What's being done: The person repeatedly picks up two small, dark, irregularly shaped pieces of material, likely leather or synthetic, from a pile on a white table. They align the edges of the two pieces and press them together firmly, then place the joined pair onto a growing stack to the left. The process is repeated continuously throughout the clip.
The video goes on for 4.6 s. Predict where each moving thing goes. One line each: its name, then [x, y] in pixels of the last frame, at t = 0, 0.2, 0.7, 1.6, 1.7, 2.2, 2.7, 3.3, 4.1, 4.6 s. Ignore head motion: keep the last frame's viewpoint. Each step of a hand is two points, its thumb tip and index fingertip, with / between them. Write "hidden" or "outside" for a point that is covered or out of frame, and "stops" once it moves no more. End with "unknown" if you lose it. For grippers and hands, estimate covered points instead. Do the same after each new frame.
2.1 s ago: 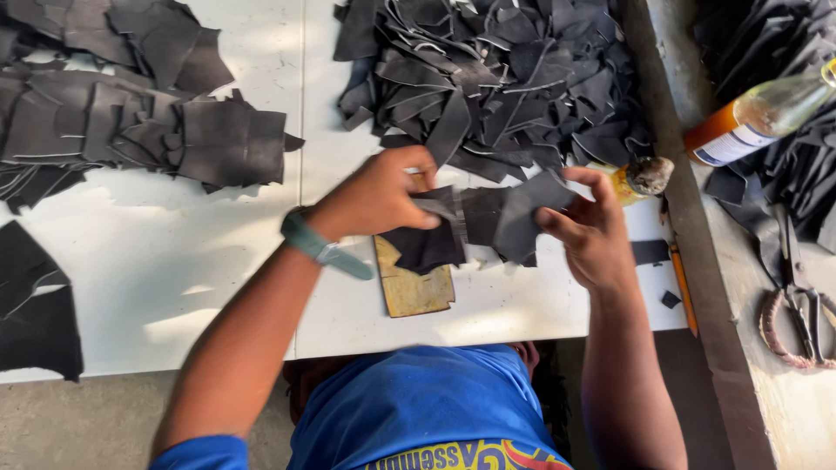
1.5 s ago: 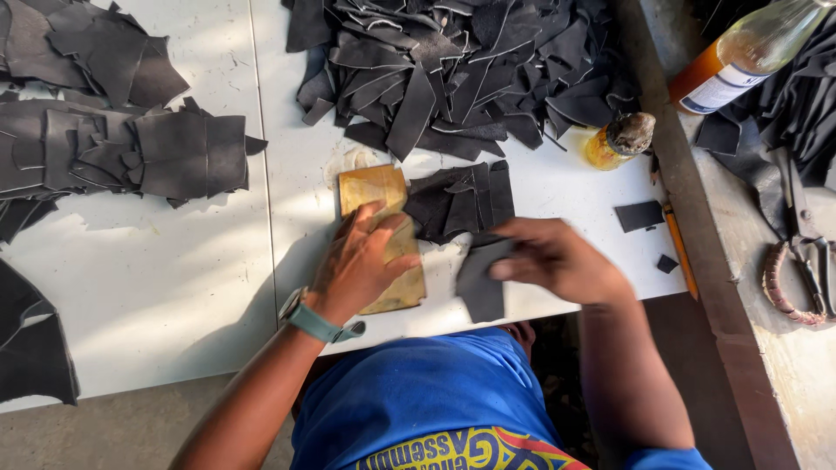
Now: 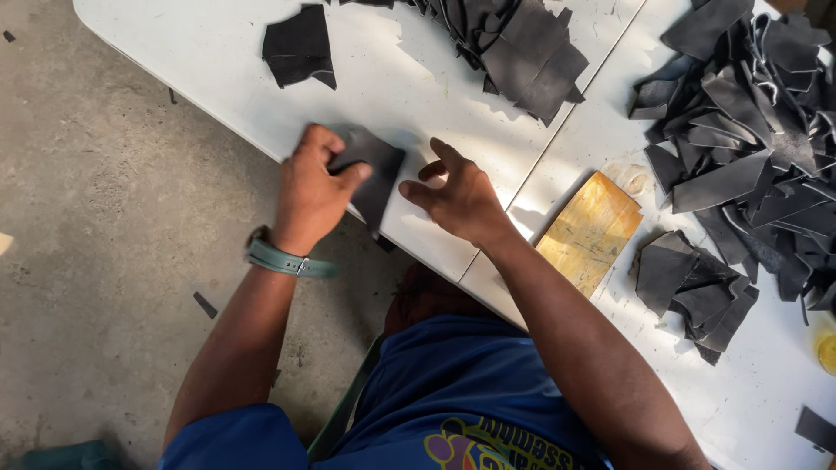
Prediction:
dark leather piece with pointed corners: [370, 174] [395, 175] [428, 184] [757, 396] [761, 418] stops
wide dark leather piece with textured patch: [297, 43] [297, 43] [289, 62] [668, 339] [667, 337] [633, 346] [591, 289] [594, 324] [591, 289] [595, 298]
narrow tapered dark leather piece: hidden hidden hidden [687, 395] [685, 395] hidden hidden [634, 349] [652, 321] [659, 326]
left hand: [369, 168]/[340, 147] [392, 172]/[367, 150] [310, 96]/[269, 61] [701, 356]/[696, 318] [693, 355]/[688, 320] [669, 354]/[663, 323] [609, 290]/[619, 263] [622, 327]/[623, 308] [599, 304]/[607, 291] [611, 281]/[621, 273]
right hand: [408, 192]/[440, 150] [405, 183]/[415, 167] [442, 194]/[455, 151] [753, 404]/[822, 391] [765, 403]/outside [670, 379]/[672, 319] [614, 327]/[624, 264] [644, 363]/[644, 311] [645, 342]/[662, 304] [643, 331]/[649, 315]

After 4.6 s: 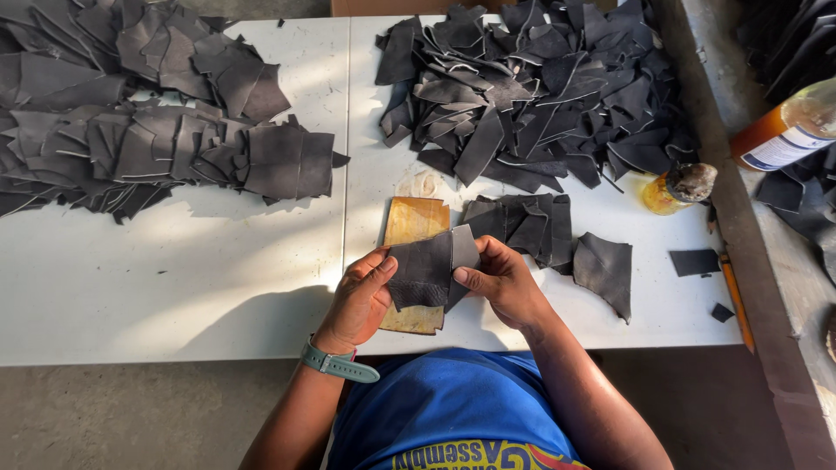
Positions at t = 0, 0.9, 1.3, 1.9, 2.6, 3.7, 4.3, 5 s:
yellow rectangular template card: [415, 235] [407, 287] [407, 282] [435, 277] [377, 277] stops
wide dark leather piece with textured patch: [421, 270] [416, 270] [402, 277] [419, 282] [368, 270] stops
narrow tapered dark leather piece: [464, 261] [457, 269] [444, 268] [469, 284] [480, 277] [410, 264] stops
left hand: [389, 259]/[411, 243] [362, 247]/[369, 237] [342, 240]/[393, 245] [409, 271]/[410, 250] [365, 269]/[361, 244] stops
right hand: [459, 272]/[461, 255] [450, 273]/[450, 259] [438, 275]/[441, 262] [470, 305]/[490, 300] [496, 285]/[488, 271] [429, 265]/[421, 254] stops

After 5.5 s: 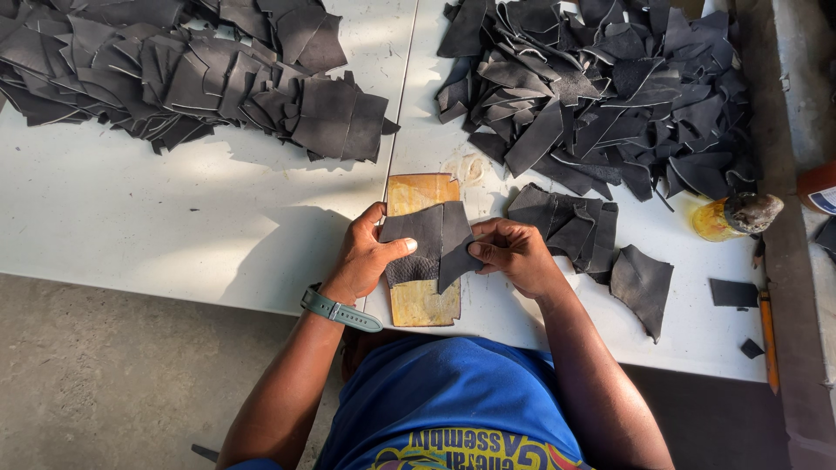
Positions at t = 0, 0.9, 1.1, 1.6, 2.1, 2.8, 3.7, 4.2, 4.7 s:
yellow rectangular template card: [425, 249] [426, 251] [427, 251] [448, 260] stops
wide dark leather piece with textured patch: [413, 243] [414, 244] [415, 244] [423, 251] [447, 284] [457, 284] [460, 277] [497, 291] [491, 234]
narrow tapered dark leather piece: [457, 244] [459, 245] [459, 245] [465, 256] [486, 284] [497, 276] [500, 273] [511, 292] [543, 242]
left hand: [411, 243]/[411, 212] [413, 243]/[412, 215] [413, 243]/[412, 213] [420, 238]/[387, 181] [461, 275]/[469, 251] [472, 255]/[476, 249] [479, 241]/[481, 240] [516, 262]/[513, 260] [478, 238]/[492, 202]
right hand: [473, 248]/[468, 234] [492, 221]/[470, 222] [503, 215]/[473, 220] [472, 258]/[473, 239] [483, 272]/[485, 261] [493, 256]/[488, 248] [501, 246]/[500, 236] [525, 254]/[529, 250] [542, 246]/[542, 228]

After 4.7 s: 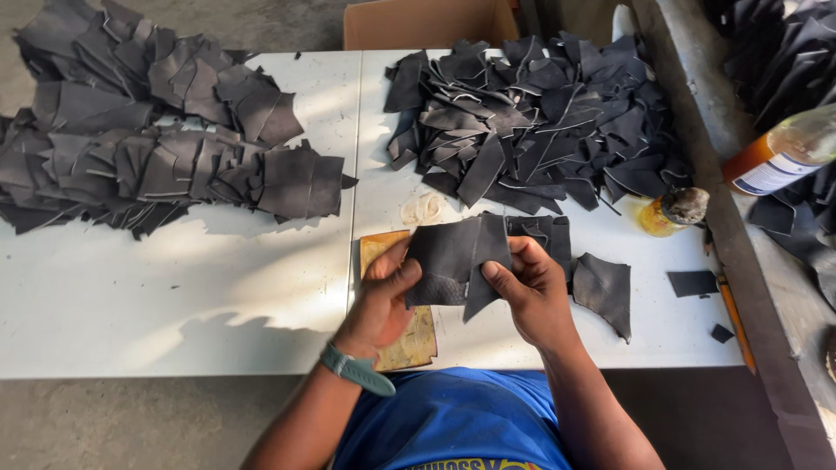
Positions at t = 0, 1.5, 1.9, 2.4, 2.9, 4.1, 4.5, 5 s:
wide dark leather piece with textured patch: [440, 261] [428, 232] [441, 233] [442, 232] [439, 228] [442, 229] [431, 239] [423, 236]
narrow tapered dark leather piece: [487, 261] [485, 240] [496, 242] [499, 239] [495, 236] [495, 235] [475, 245] [476, 245]
left hand: [423, 266]/[436, 232] [457, 257]/[456, 242] [457, 270]/[457, 240] [462, 265]/[459, 243] [462, 262]/[460, 245] [459, 271]/[456, 251] [446, 271]/[442, 257] [440, 259]/[442, 241]
right hand: [490, 265]/[488, 248] [478, 277]/[481, 250] [491, 276]/[482, 261] [488, 268]/[483, 252] [481, 268]/[478, 254] [474, 277]/[475, 258] [459, 280]/[455, 264] [461, 261]/[455, 255]

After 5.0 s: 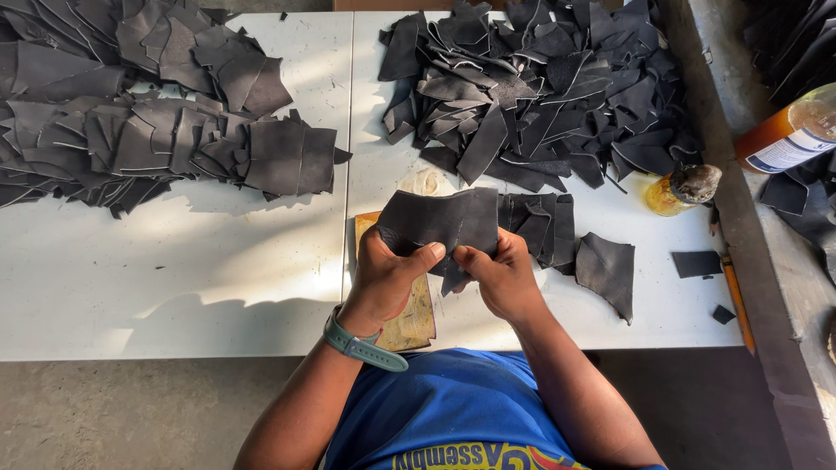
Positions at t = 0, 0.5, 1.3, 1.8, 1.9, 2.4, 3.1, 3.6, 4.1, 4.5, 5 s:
wide dark leather piece with textured patch: [418, 225] [389, 254] [384, 256] [384, 252] [384, 246] [385, 246] [383, 250] [382, 255] [370, 263] [296, 168] [273, 162]
narrow tapered dark leather piece: [474, 232] [420, 249] [414, 249] [416, 245] [412, 238] [416, 238] [416, 244] [411, 247] [406, 244] [334, 166] [318, 163]
left hand: [436, 249]/[439, 229] [391, 274]/[381, 240] [401, 281]/[388, 253] [399, 277]/[389, 260] [401, 275]/[391, 259] [398, 277]/[389, 259] [401, 278]/[372, 236] [400, 279]/[368, 240] [365, 259]/[354, 240] [295, 159]/[282, 138] [354, 232]/[335, 203]
right hand: [458, 249]/[452, 243] [421, 267]/[448, 202] [422, 307]/[427, 252] [426, 308]/[420, 264] [419, 295]/[411, 250] [420, 295]/[416, 256] [440, 307]/[431, 256] [416, 291]/[410, 228] [425, 301]/[438, 232] [428, 301]/[430, 258] [446, 316]/[443, 300]

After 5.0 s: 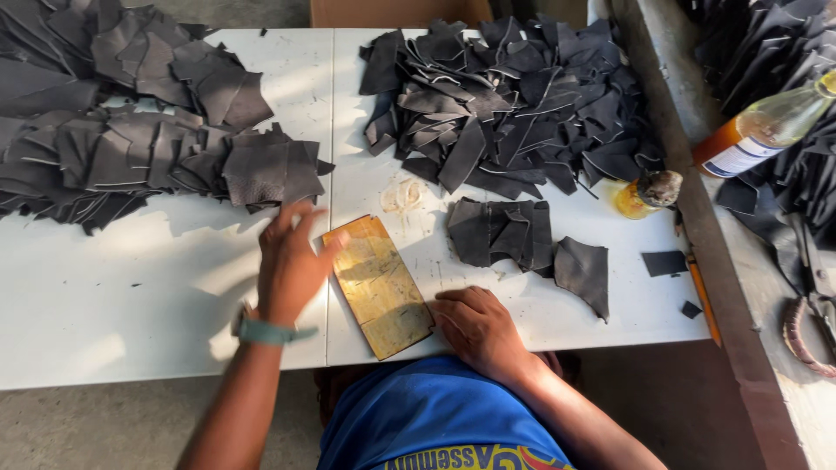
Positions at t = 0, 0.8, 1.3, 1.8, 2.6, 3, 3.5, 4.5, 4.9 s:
yellow rectangular template card: [378, 287] [435, 282] [432, 280] [432, 280] [432, 280] [432, 280] [432, 280] [432, 280] [410, 282]
dark four-sided leather piece: [469, 231] [469, 231] [482, 234] [471, 235] [447, 274] [438, 275] [418, 266] [381, 236] [382, 245]
small black leather piece: hidden hidden hidden hidden [465, 248] [462, 253] [470, 283] [413, 280] [429, 264]
left hand: [346, 239]/[326, 211] [454, 256]/[434, 213] [479, 231]/[469, 197] [443, 244]/[445, 238] [443, 250]/[438, 238] [435, 252]/[429, 246] [414, 241]/[409, 232] [376, 258]/[375, 238] [372, 253]/[372, 251]
right hand: [439, 321]/[435, 305] [487, 320]/[476, 308] [498, 284]/[512, 240] [521, 284]/[522, 263] [481, 269]/[462, 259] [462, 301]/[444, 251] [494, 317]/[459, 243] [434, 274]/[446, 209] [439, 276]/[449, 263]

